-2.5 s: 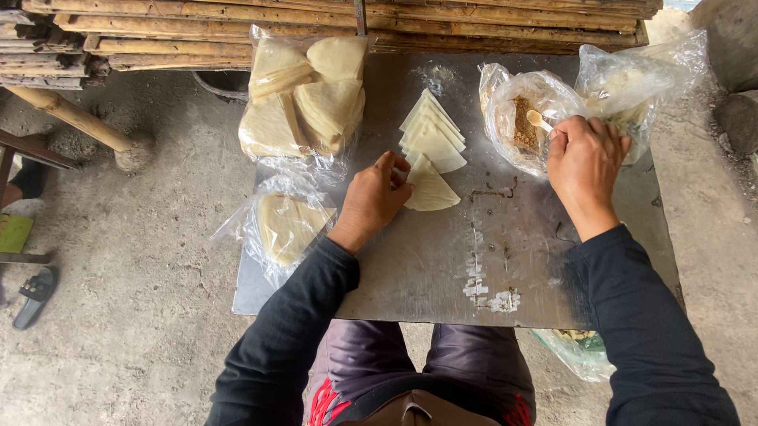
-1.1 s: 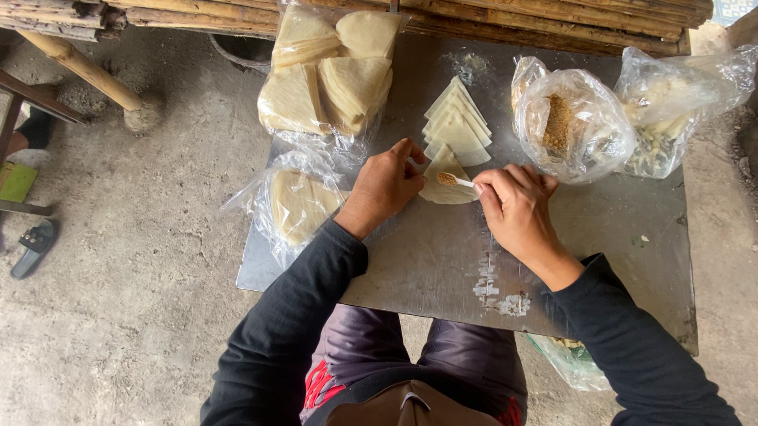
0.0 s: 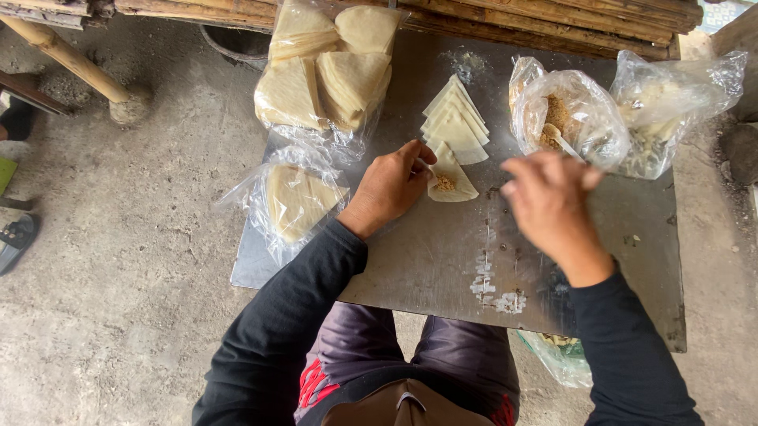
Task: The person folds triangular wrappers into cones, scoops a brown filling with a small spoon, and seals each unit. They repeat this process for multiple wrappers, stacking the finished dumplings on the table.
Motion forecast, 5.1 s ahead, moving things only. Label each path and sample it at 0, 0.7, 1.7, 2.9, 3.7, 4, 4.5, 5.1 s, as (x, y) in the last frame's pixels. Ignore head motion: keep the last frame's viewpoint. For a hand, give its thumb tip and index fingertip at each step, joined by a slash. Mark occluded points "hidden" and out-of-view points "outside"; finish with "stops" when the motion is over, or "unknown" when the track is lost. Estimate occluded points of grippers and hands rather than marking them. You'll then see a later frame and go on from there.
left hand: (428, 175)/(427, 159) (432, 184)/(426, 172) (436, 205)/(437, 186) (438, 200)/(433, 186) (438, 178)/(430, 170) (437, 173)/(428, 167) stops
right hand: (513, 183)/(515, 168) (458, 186)/(452, 178) (449, 209)/(446, 195) (448, 199)/(453, 194) (445, 187)/(451, 180) (445, 185)/(450, 177) (447, 181)/(451, 170) (452, 176)/(451, 169)

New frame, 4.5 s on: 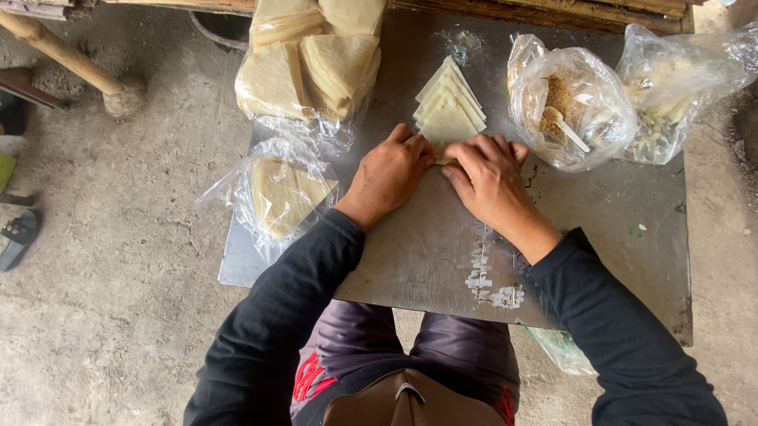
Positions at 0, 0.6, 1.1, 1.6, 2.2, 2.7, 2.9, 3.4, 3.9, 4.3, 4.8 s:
thin triangular pastry wrapper: (441, 157) (442, 156) (441, 150) (462, 156) (671, 349) hidden hidden hidden hidden hidden hidden
thin triangular pastry wrapper: (449, 121) (449, 121) (449, 121) (449, 121) (449, 121) (449, 121) (449, 121) (448, 117) (486, 98) (472, 133) (455, 174)
left hand: (432, 157)/(426, 150) (431, 160)/(423, 150) (432, 155)/(426, 137) (439, 144)/(441, 130) (424, 135)/(412, 123) (423, 129)/(411, 123) (424, 135)/(415, 129) (424, 131)/(423, 100) (424, 142)/(429, 126) (421, 144)/(423, 134) (434, 178)/(424, 151)
right hand: (446, 168)/(450, 156) (451, 163)/(450, 155) (471, 164)/(449, 133) (460, 164)/(468, 149) (664, 337)/(681, 336) (686, 320)/(693, 311) outside (433, 163)/(441, 141) (498, 83)/(502, 80) (474, 141)/(476, 137) (522, 148)/(527, 143)

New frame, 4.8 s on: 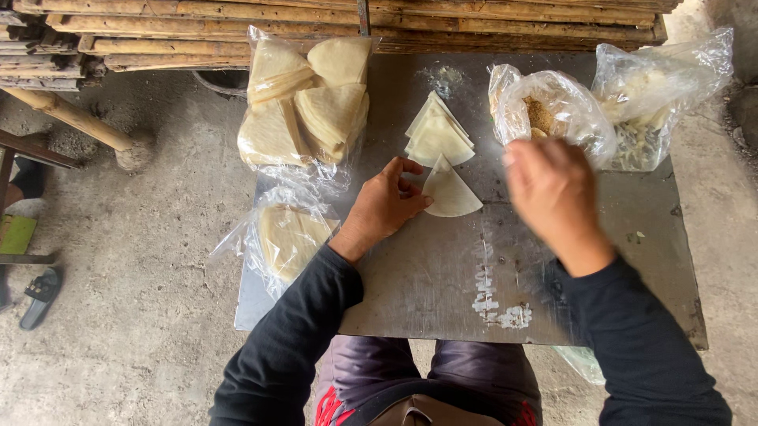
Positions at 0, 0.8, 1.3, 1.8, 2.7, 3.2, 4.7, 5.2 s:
small white plastic spoon: (549, 142) (548, 144) (567, 129) (455, 189) (585, 135) (555, 145) stops
left hand: (428, 198)/(416, 173) (422, 195)/(413, 173) (420, 193)/(411, 173) (415, 195)/(408, 176) (419, 193)/(417, 175) (424, 190)/(425, 173) (432, 218)/(436, 197) (435, 214)/(435, 193)
right hand: (509, 161)/(514, 155) (556, 142)/(553, 139) (580, 133)/(573, 129) (473, 189)/(469, 185) (609, 152)/(604, 154) (487, 209)/(480, 192) (453, 219)/(446, 198) (451, 202)/(450, 190)

